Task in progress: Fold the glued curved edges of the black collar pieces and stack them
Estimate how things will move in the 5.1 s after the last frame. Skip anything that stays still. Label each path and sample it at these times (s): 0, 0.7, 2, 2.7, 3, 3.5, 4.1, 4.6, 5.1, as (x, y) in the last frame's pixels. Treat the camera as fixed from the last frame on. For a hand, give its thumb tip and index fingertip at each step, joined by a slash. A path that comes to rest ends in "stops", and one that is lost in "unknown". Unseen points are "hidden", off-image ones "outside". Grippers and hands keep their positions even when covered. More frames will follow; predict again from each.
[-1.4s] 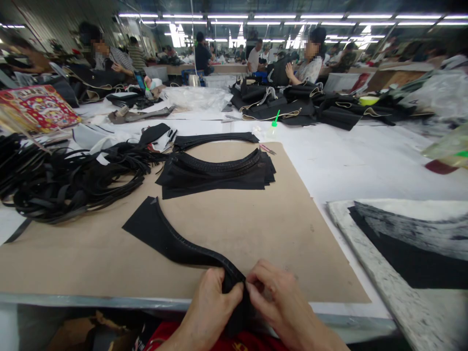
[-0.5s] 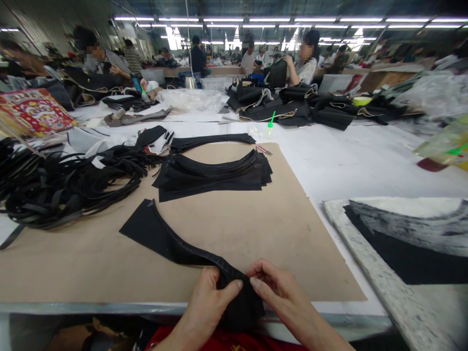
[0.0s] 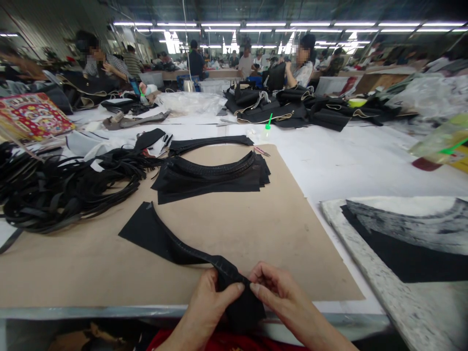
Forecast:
black curved collar piece: (194, 256) (196, 263) (195, 259) (194, 264) (193, 262) (193, 259) (195, 261) (203, 272) (209, 276)
left hand: (247, 283)/(240, 278) (249, 287)/(245, 285) (244, 282)/(238, 275) (246, 287)/(242, 288) (242, 287)/(239, 284) (239, 287)/(239, 282) (252, 285)/(247, 273) (213, 271)/(225, 258) (203, 263)/(223, 256)
right hand: (249, 284)/(253, 292) (253, 286)/(258, 297) (259, 280)/(252, 289) (259, 287)/(247, 294) (257, 285)/(249, 296) (258, 283)/(252, 297) (264, 277)/(254, 270) (285, 270)/(276, 267) (280, 273)/(265, 271)

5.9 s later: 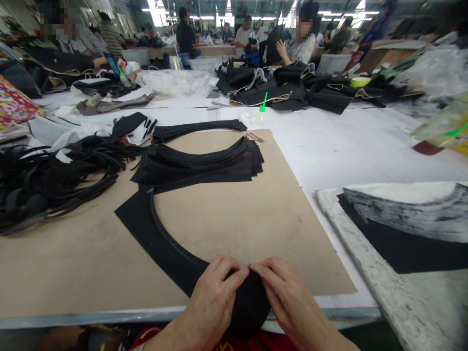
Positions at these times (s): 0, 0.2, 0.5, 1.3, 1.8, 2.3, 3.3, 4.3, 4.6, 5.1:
black curved collar piece: (190, 273) (190, 273) (190, 273) (190, 274) (190, 274) (190, 274) (192, 273) (188, 270) (184, 273) (178, 278)
left hand: (232, 281)/(254, 272) (233, 280)/(253, 272) (235, 281)/(252, 276) (233, 282)/(252, 277) (235, 282)/(252, 273) (237, 283)/(252, 272) (239, 289)/(255, 274) (235, 281)/(248, 266) (237, 281)/(249, 276) (234, 291)/(247, 290)
right hand: (271, 283)/(248, 270) (271, 284)/(248, 272) (270, 283)/(248, 273) (264, 279)/(256, 281) (262, 279)/(253, 282) (265, 281)/(251, 281) (274, 286)/(254, 277) (274, 279)/(259, 268) (275, 275)/(257, 266) (263, 290)/(253, 297)

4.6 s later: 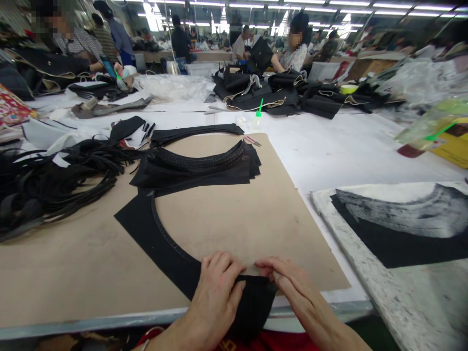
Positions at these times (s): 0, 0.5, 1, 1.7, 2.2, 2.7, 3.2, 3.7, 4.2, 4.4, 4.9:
black curved collar piece: (187, 274) (182, 279) (174, 286) (174, 285) (174, 285) (174, 283) (173, 286) (176, 281) (177, 276) stops
left hand: (238, 281)/(250, 275) (237, 289)/(249, 288) (236, 301)/(247, 299) (234, 290)/(244, 300) (231, 295)/(246, 302) (234, 291)/(247, 298) (232, 300)/(248, 292) (233, 291)/(247, 279) (237, 298)/(237, 295) (239, 297)/(240, 293) (240, 293)/(239, 296)
right hand: (274, 273)/(258, 266) (264, 288)/(254, 294) (265, 293)/(251, 291) (259, 294)/(246, 298) (256, 295)/(250, 295) (258, 294)/(252, 304) (259, 298)/(254, 292) (254, 291)/(259, 302) (255, 295)/(255, 289) (253, 294)/(255, 288) (253, 286)/(259, 289)

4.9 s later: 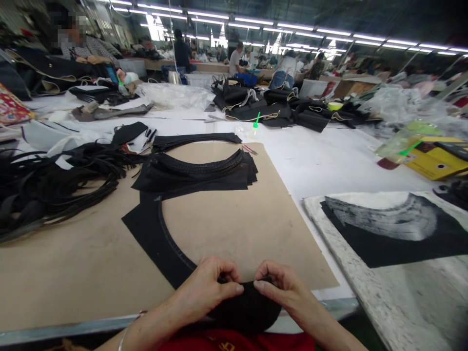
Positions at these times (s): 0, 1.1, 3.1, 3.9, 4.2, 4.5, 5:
black curved collar piece: (184, 274) (183, 275) (174, 274) (168, 266) (168, 260) stops
left hand: (241, 290)/(240, 293) (246, 276)/(240, 287) unknown
right hand: (254, 282)/(258, 286) (250, 282)/(255, 282) (230, 263)/(235, 270) (221, 273)/(228, 285) (219, 274)/(226, 287) (223, 282)/(212, 277) (221, 279)/(209, 288)

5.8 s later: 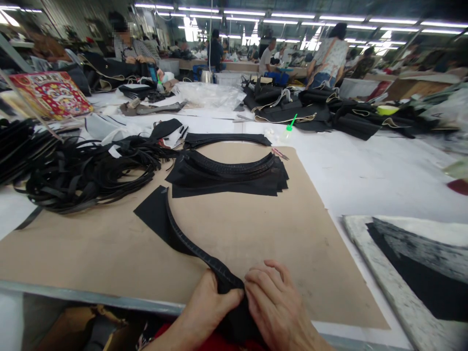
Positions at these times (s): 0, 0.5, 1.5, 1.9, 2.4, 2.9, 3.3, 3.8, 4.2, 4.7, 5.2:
black curved collar piece: (202, 255) (203, 256) (203, 248) (203, 252) (203, 254) (203, 254) (203, 253) (204, 258) (202, 270) (207, 272) (207, 272)
left hand: (242, 290)/(240, 273) (238, 289)/(239, 286) (239, 291)/(245, 281) (233, 292)/(233, 279) (236, 292)/(238, 290) (236, 287)/(236, 300) (239, 284)/(240, 286) (249, 291)/(245, 323) (245, 286)/(253, 287) (253, 282)/(263, 284) (257, 285)/(266, 285)
right hand: (255, 288)/(242, 291) (256, 284)/(249, 293) (259, 286)/(246, 277) (249, 287)/(238, 285) (251, 288)/(239, 289) (251, 285)/(238, 289) (252, 285)/(245, 287) (259, 285)/(253, 273) (266, 283)/(259, 274) stops

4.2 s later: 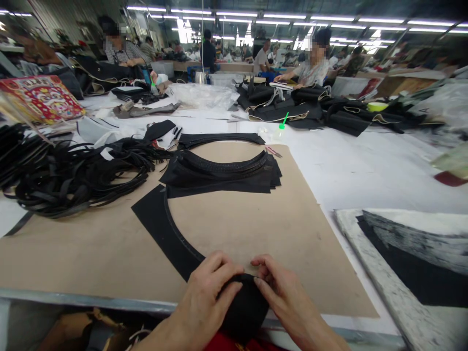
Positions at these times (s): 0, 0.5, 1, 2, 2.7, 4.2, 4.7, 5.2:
black curved collar piece: (193, 267) (198, 269) (198, 269) (197, 270) (193, 260) (192, 262) (193, 255) (193, 255)
left hand: (235, 281)/(243, 281) (243, 277)/(254, 278) (247, 279)/(257, 278) (232, 296)/(248, 282) (210, 305)/(234, 294) (231, 290)/(231, 285) (225, 288)/(225, 269) (225, 289)/(223, 271)
right hand: (257, 277)/(250, 269) (260, 275)/(252, 267) (259, 278)/(249, 267) (259, 279)/(251, 269) (250, 268)/(248, 254) (241, 283)/(239, 293) (246, 281)/(243, 292) (239, 289)/(238, 294)

